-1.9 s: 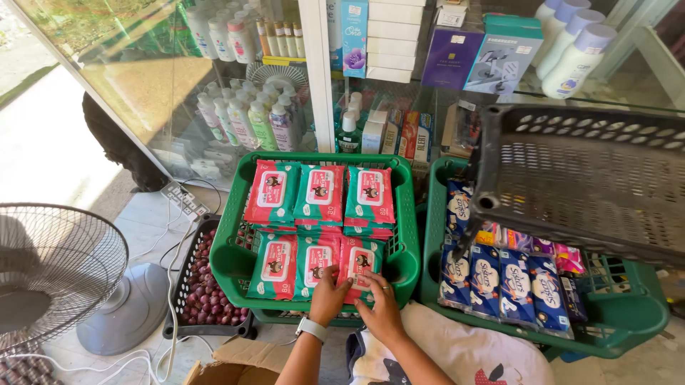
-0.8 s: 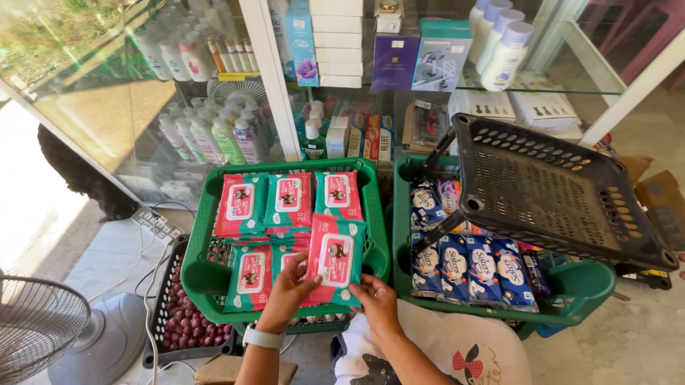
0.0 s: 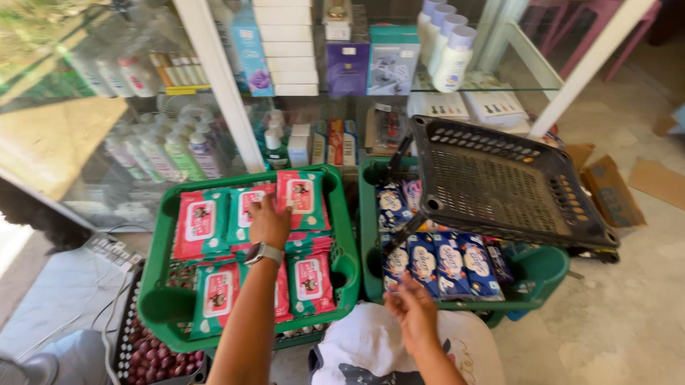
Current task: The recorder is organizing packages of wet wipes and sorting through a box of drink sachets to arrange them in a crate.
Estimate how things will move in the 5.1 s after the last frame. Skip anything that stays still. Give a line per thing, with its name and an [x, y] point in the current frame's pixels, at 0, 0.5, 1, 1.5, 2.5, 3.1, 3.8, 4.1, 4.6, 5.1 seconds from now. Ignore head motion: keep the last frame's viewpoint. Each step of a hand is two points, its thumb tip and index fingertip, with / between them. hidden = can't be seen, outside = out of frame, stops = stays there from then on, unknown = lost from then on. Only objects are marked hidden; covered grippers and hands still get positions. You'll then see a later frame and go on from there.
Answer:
black plastic stacking crate: [505, 184] [496, 173] [501, 157] [473, 176] [456, 187] [458, 178] [491, 156] [478, 158] [469, 168] [453, 197]
left hand: [291, 209]/[272, 194] [286, 215]/[276, 200] [285, 218]/[274, 202] [284, 219]/[274, 200] [309, 261]/[303, 242] [383, 188]/[361, 173] [389, 180]/[367, 146] [359, 180]/[336, 147] [361, 185]/[344, 159] [354, 224]/[335, 198]
right hand: [403, 289]/[403, 277] [495, 209]/[483, 211] [487, 195]/[487, 193] [478, 212]/[469, 216] outside [570, 286]/[573, 273] [649, 194]/[658, 191] [633, 188]/[644, 183] [586, 192]/[591, 189] [538, 212]/[548, 206]

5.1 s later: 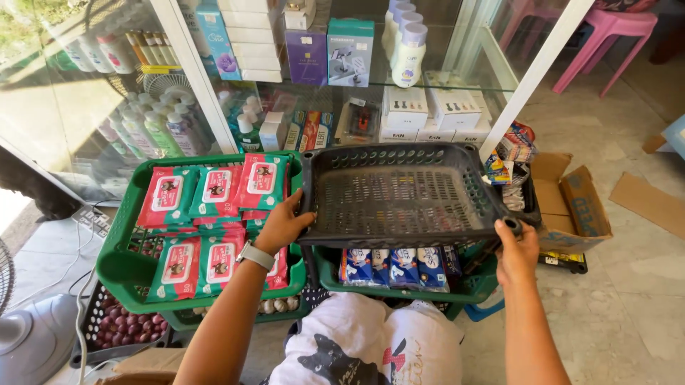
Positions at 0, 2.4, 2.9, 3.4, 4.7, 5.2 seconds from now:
black plastic stacking crate: [407, 198] [382, 182] stops
cardboard box of drink sachets: outside outside [426, 281] [428, 308] [447, 289] [364, 295]
left hand: [313, 215]/[300, 189] [269, 288]/[267, 282] [388, 263]/[385, 258] [378, 306]/[375, 301] unknown
right hand: [497, 222]/[509, 219] [483, 380]/outside unknown

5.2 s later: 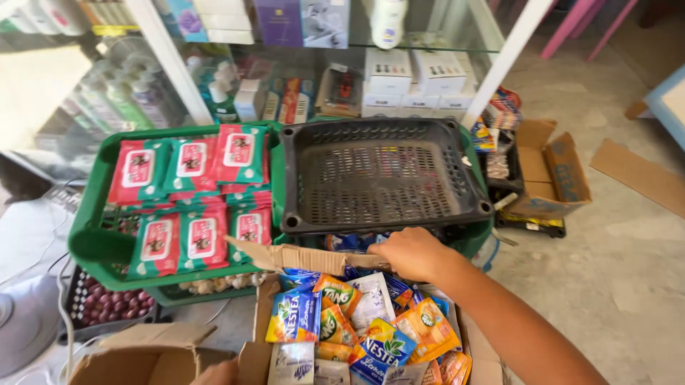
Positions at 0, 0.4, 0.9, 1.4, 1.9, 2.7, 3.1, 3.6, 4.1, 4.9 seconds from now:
cardboard box of drink sachets: [364, 326] [364, 331] [375, 332] [376, 360] [336, 331] stops
blue Nestea lemon sachet: [294, 318] [294, 318] [294, 318] [294, 318] [316, 356] [325, 339] [331, 203] [309, 146] [303, 137] [301, 131]
left hand: [253, 373]/[237, 375] [291, 283]/[286, 248] [287, 296]/[296, 288] [292, 289]/[300, 276] [317, 336]/[318, 316] [328, 335]/[330, 297] [315, 205]/[312, 181] [296, 138]/[289, 125] [285, 127]/[278, 124] [279, 120]/[277, 112]
right hand: [395, 270]/[374, 259] [424, 285]/[392, 263] [449, 276]/[413, 265] [434, 284]/[428, 271] [377, 348]/[367, 333] [354, 322]/[344, 299] [359, 210]/[360, 196] [331, 146]/[333, 144] [323, 144]/[321, 131] [317, 146]/[322, 126]

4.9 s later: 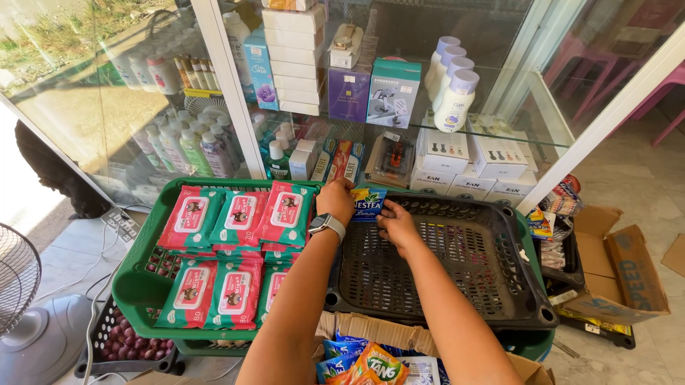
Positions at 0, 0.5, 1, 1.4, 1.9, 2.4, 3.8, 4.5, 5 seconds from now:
blue Nestea lemon sachet: outside outside outside outside outside [424, 350] [370, 221] stops
left hand: [351, 193]/[350, 186] [352, 190]/[351, 184] [367, 200]/[366, 190] outside outside [408, 341]/[409, 312] [354, 216]/[349, 213] [352, 220]/[347, 208] [357, 221]/[344, 201]
right hand: [378, 217]/[383, 201] [379, 217]/[385, 200] [432, 246]/[426, 216] outside/[445, 375] outside [444, 372]/[442, 364] [386, 221]/[388, 212] [382, 226]/[387, 210] [392, 230]/[398, 213]

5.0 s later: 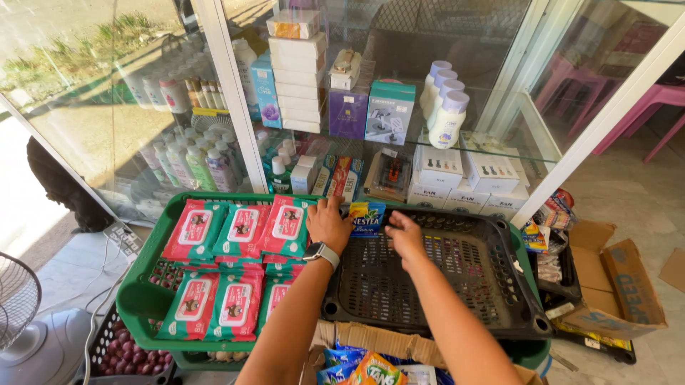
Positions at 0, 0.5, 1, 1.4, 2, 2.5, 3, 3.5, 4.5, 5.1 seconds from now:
blue Nestea lemon sachet: hidden hidden hidden hidden [390, 355] outside [460, 355] [397, 266] [368, 215] [369, 216]
left hand: [352, 217]/[341, 198] [411, 267]/[409, 252] [372, 353]/[369, 354] [371, 338]/[370, 336] [369, 350]/[375, 343] outside/[425, 382] outside/[435, 352] [386, 263]/[378, 250] [353, 213]/[344, 203] [350, 214]/[347, 201]
right hand: [387, 228]/[392, 212] [453, 297]/[442, 280] [433, 382]/[427, 376] [416, 358]/[412, 343] [403, 362]/[409, 363] outside [501, 363]/[502, 363] [420, 263]/[417, 253] [383, 222]/[387, 208] [374, 233]/[381, 211]

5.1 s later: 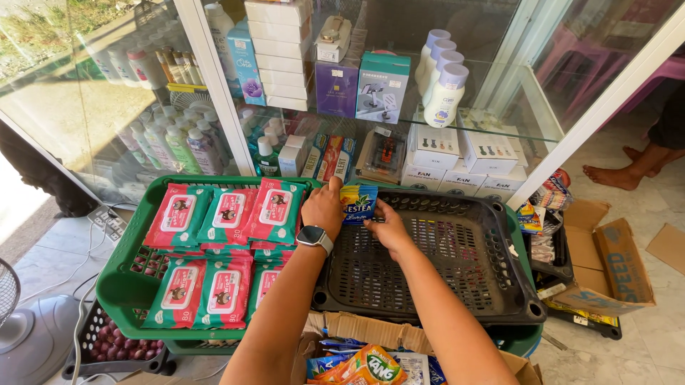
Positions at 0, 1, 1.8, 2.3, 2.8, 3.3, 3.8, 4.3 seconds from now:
blue Nestea lemon sachet: hidden hidden [367, 349] [392, 301] [394, 279] [365, 223] [362, 209] [356, 207]
left hand: [339, 203]/[335, 189] [355, 368]/[359, 362] [346, 364]/[353, 360] [353, 331]/[350, 326] [369, 285]/[362, 257] [356, 223]/[352, 210] [351, 206]/[347, 199] [342, 211]/[336, 198]
right hand: [364, 222]/[372, 198] [408, 368]/[393, 345] [403, 377]/[390, 336] [416, 349]/[406, 321] [408, 281]/[410, 268] [385, 223]/[387, 211] [369, 218]/[376, 204] [361, 221]/[370, 201]

